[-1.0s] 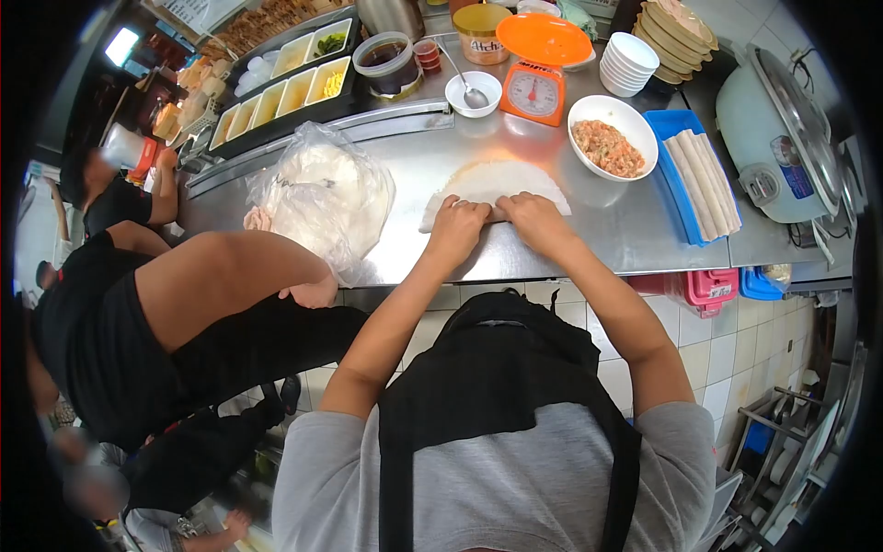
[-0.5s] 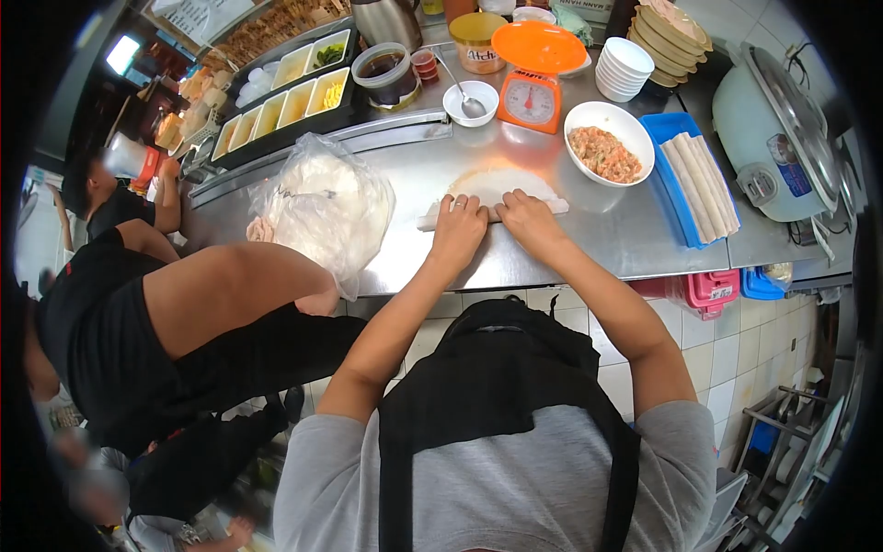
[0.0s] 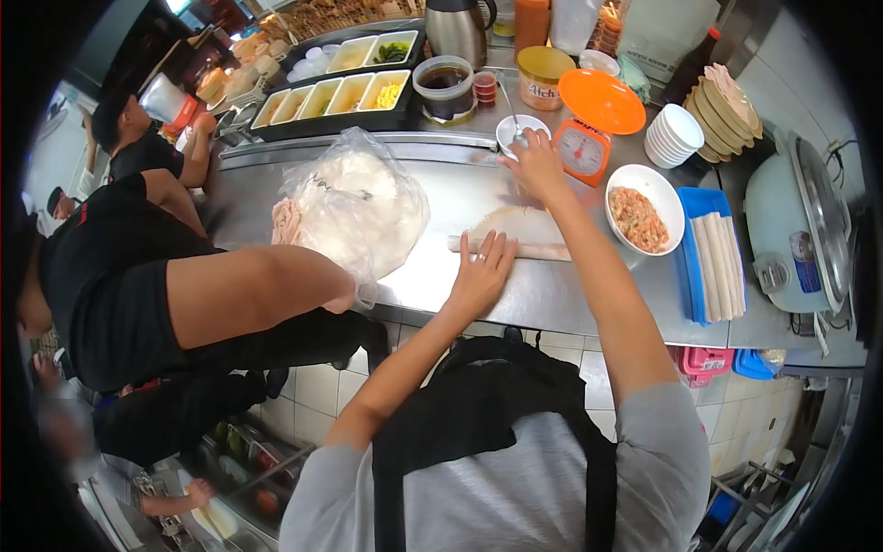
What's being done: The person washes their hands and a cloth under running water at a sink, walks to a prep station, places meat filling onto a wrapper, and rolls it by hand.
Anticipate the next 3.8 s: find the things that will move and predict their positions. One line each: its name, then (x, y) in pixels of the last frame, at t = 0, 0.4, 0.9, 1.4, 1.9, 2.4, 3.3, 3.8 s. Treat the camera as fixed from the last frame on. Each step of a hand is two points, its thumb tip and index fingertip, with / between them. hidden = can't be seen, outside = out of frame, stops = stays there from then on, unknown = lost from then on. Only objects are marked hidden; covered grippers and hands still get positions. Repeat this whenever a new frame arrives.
left hand: (505, 271)/(510, 241) (496, 287)/(485, 254) (497, 286)/(482, 250) unknown
right hand: (503, 163)/(516, 150) (498, 198)/(503, 191) (497, 230)/(502, 207) (502, 164)/(509, 156) (483, 236)/(482, 228) (477, 234)/(469, 224) (500, 230)/(513, 214) (496, 152)/(515, 149)

